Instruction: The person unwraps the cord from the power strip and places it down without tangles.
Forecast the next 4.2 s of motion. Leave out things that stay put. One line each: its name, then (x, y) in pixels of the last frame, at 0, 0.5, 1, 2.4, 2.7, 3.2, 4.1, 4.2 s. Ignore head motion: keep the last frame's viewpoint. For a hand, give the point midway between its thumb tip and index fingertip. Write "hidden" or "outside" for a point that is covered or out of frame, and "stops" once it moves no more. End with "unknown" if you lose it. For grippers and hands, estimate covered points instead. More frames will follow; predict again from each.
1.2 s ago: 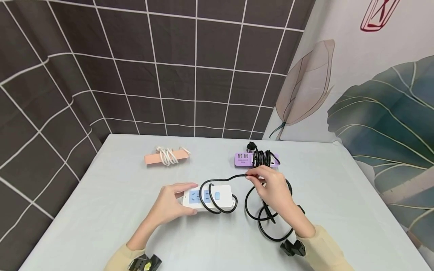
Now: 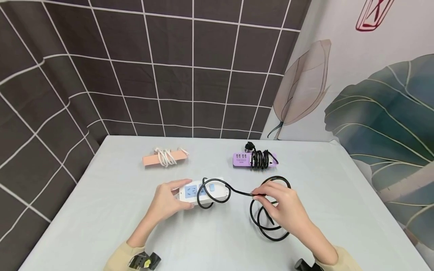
white power strip with blue sockets and black cord: (203, 190) (199, 188) (193, 178) (193, 173) (195, 173) (202, 180) (210, 194) (210, 196)
left hand: (194, 195) (190, 192) (185, 185) (184, 182) (186, 182) (192, 187) (199, 198) (199, 199)
right hand: (257, 198) (258, 209) (259, 216) (250, 205) (251, 201) (249, 194) (253, 182) (255, 181)

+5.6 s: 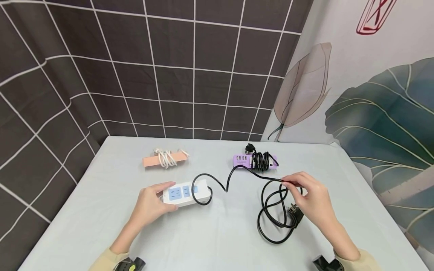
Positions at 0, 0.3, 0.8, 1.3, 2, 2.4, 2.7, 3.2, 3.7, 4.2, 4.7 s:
white power strip with blue sockets and black cord: (186, 193) (178, 192) (163, 192) (147, 191) (128, 192) (121, 193) (113, 193) (108, 194) (110, 193) (113, 194) (109, 195)
left hand: (177, 196) (169, 195) (154, 196) (138, 196) (119, 197) (111, 197) (103, 197) (98, 198) (100, 197) (122, 178) (168, 166)
right hand: (287, 184) (288, 188) (286, 193) (280, 197) (259, 197) (246, 199) (237, 204) (232, 215) (230, 221) (232, 219) (242, 203)

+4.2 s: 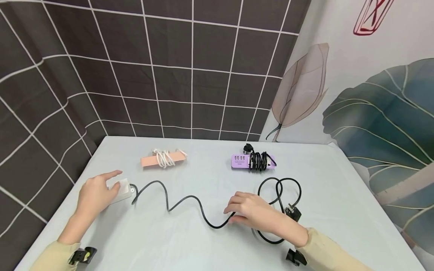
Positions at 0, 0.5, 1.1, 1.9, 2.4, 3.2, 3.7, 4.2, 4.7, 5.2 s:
left hand: (120, 178) (165, 166) (205, 162) (230, 154) (241, 151) (246, 157) (246, 160) stops
right hand: (229, 219) (239, 203) (258, 175) (266, 150) (263, 141) (260, 143) (255, 149) (255, 151) (255, 151) (258, 150)

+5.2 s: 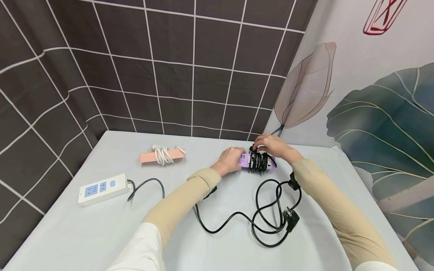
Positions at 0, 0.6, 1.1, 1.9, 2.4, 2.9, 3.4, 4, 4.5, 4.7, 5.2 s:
purple power strip with black cord: (253, 161) (253, 160) (253, 160) (252, 161) (253, 160) (251, 159) (249, 157) (247, 153) stops
left hand: (245, 160) (249, 160) (248, 160) (247, 161) (246, 161) (243, 160) (241, 158) (241, 155) stops
right hand: (259, 150) (261, 149) (262, 148) (262, 148) (263, 149) (263, 149) (263, 149) (268, 153) (273, 159) (277, 161) (281, 162)

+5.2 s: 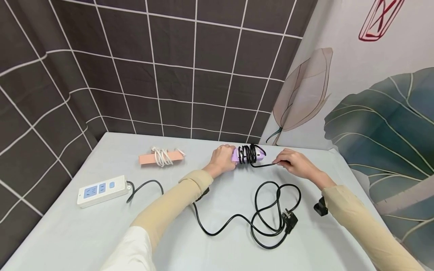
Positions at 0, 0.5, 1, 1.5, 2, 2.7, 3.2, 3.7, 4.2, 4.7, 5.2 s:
right hand: (280, 164) (280, 164) (282, 161) (284, 158) (287, 154) (289, 147) (291, 140) (291, 135) (291, 132) (287, 129) (286, 131)

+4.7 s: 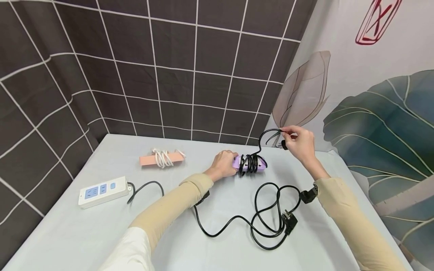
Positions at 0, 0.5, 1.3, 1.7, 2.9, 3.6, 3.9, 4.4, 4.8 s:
right hand: (287, 131) (285, 133) (296, 141) (306, 146) (320, 159) (322, 168) (321, 170) (318, 171) (300, 163)

